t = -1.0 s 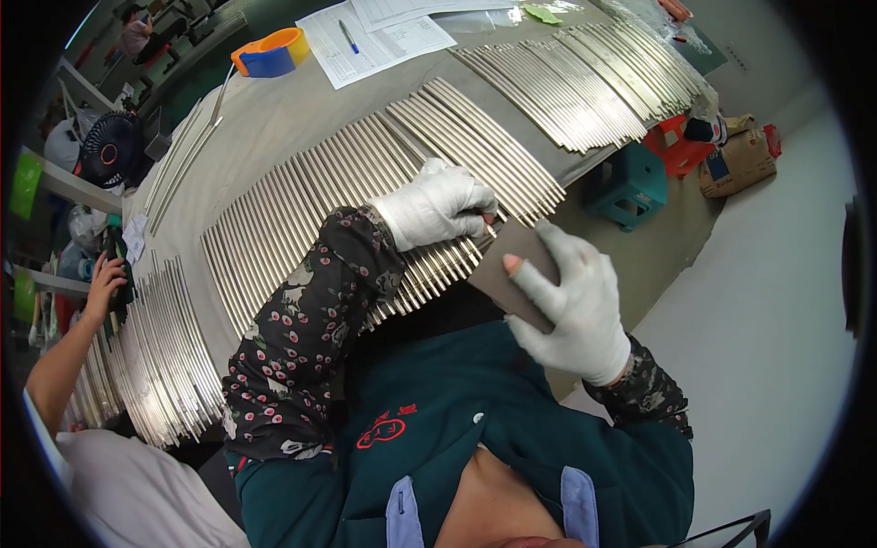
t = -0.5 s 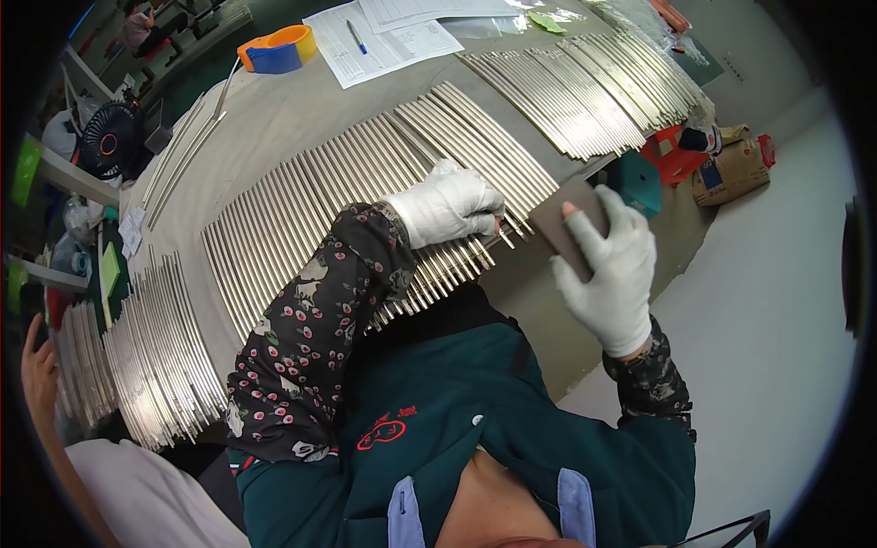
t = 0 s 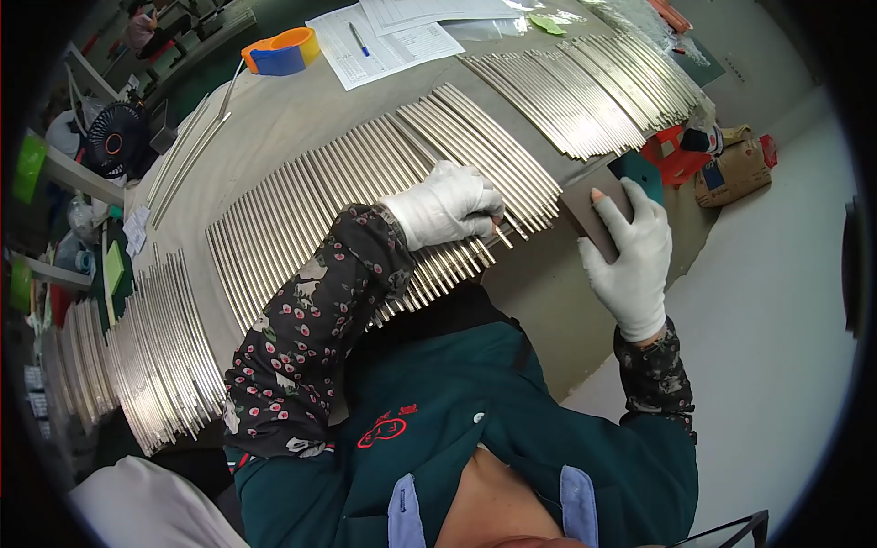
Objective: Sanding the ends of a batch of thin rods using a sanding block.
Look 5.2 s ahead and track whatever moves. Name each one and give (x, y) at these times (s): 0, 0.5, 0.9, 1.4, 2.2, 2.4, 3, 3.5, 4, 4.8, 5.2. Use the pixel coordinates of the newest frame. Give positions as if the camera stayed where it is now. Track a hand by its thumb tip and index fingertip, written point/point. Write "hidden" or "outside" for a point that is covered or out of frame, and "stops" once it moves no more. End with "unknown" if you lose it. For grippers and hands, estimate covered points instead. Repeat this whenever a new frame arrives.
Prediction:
brown sanding block: (599, 211) (548, 240) (508, 267) (583, 114) (581, 93) stops
row of thin metal rods: (373, 201) (375, 206) (377, 201) (363, 210) (359, 233) (363, 224) (360, 228) (363, 225) (357, 222) (357, 234) (358, 238)
left hand: (489, 232)/(489, 221) (462, 208)/(467, 155) (465, 203)/(468, 149) (451, 274)/(459, 205) (412, 362)/(422, 282) (416, 361)/(428, 270) (489, 301)/(470, 220) (494, 292)/(481, 216) (501, 311)/(501, 232) (425, 319)/(423, 240) (427, 317)/(423, 245)
right hand: (582, 249)/(591, 200) (537, 286)/(536, 234) (524, 289)/(521, 240) (574, 139)/(587, 94) (503, 169)/(513, 161) (505, 172)/(509, 155) (503, 293)/(479, 211) (511, 281)/(488, 201) (525, 252)/(503, 180) (493, 311)/(451, 217) (500, 318)/(455, 233)

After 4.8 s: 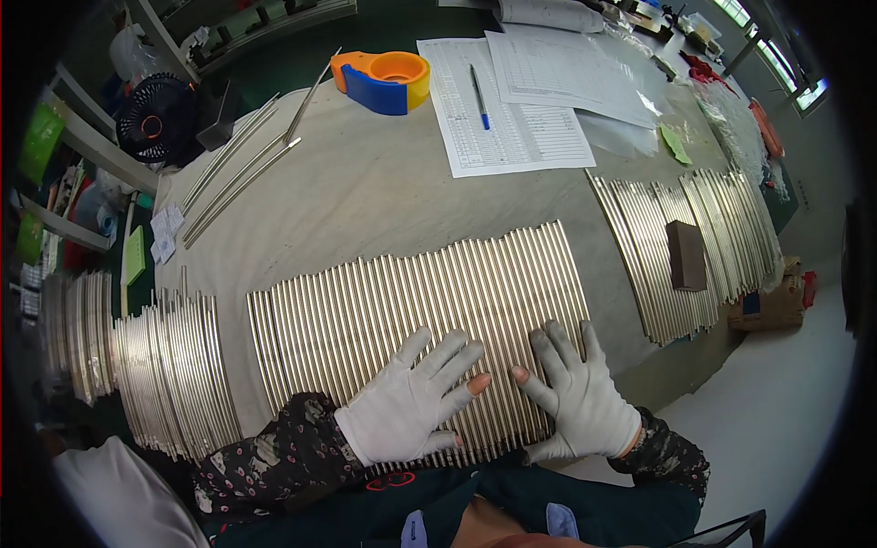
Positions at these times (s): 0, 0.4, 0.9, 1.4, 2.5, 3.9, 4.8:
row of thin metal rods: (415, 342) (415, 343) (419, 345) (424, 354) (424, 353) (423, 355) (442, 348)
left hand: (458, 446)/(482, 376) (460, 446)/(479, 378) (481, 439)/(498, 366) (462, 368)/(481, 291) (406, 302)/(415, 235) (408, 330)/(416, 269) (363, 438)/(333, 370)
right hand: (520, 457)/(517, 365) (523, 461)/(515, 379) (547, 413)/(547, 329) (562, 395)/(562, 316) (479, 452)/(479, 376) (409, 491)/(375, 446) (499, 477)/(516, 418)

